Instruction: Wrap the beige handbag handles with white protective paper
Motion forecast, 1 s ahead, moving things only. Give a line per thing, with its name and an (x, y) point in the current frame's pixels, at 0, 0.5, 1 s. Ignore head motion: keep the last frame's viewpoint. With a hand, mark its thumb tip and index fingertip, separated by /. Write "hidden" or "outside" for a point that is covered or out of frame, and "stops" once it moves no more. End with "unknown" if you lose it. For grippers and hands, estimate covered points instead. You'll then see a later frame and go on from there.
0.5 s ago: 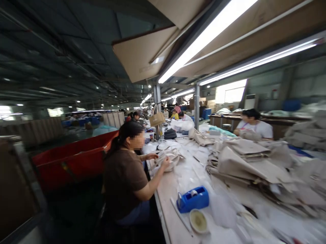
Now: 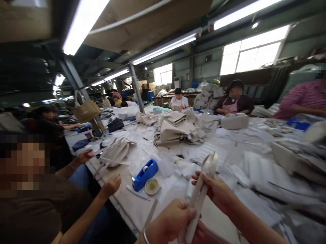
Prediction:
beige handbag with handles: (209, 220) (217, 226) (206, 196)
left hand: (201, 213)/(204, 223) (186, 193)/(185, 200) (194, 206)/(193, 216)
right hand: (203, 173)/(197, 173) (207, 172)/(202, 171) (200, 187)/(195, 191)

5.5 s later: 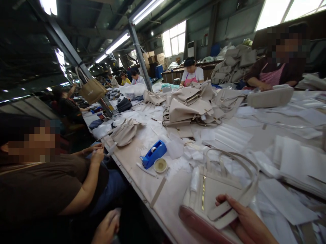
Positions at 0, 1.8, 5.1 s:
beige handbag with handles: (214, 202) (243, 228) (236, 236)
white protective paper strip: (116, 217) (219, 215) (204, 214)
left hand: (122, 208)/(122, 211) (207, 225)/(206, 225) (195, 203)/(202, 185)
right hand: (224, 195)/(221, 196) outside/(222, 237) outside

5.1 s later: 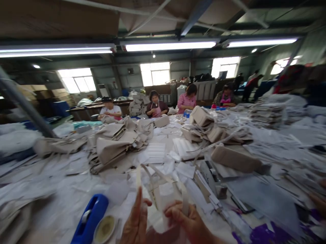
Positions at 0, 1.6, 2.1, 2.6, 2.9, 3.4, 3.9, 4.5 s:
beige handbag with handles: (167, 203) (168, 186) (166, 192) (164, 197) (160, 206) (165, 207) (166, 205) (164, 216)
white protective paper strip: (152, 211) hidden hidden (165, 207) (164, 216) (161, 241) (154, 238) (155, 235)
right hand: (172, 212)/(165, 219) (172, 193)/(157, 199) unknown

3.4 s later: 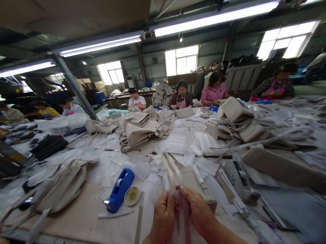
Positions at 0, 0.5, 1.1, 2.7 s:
beige handbag with handles: (187, 191) (188, 190) (186, 198) hidden
white protective paper strip: (183, 217) (177, 212) (177, 210) hidden
left hand: (174, 193)/(177, 202) (174, 192)/(178, 194) (174, 203)/(178, 214) unknown
right hand: (182, 188)/(178, 192) (180, 186)/(174, 185) (176, 166)/(174, 166) unknown

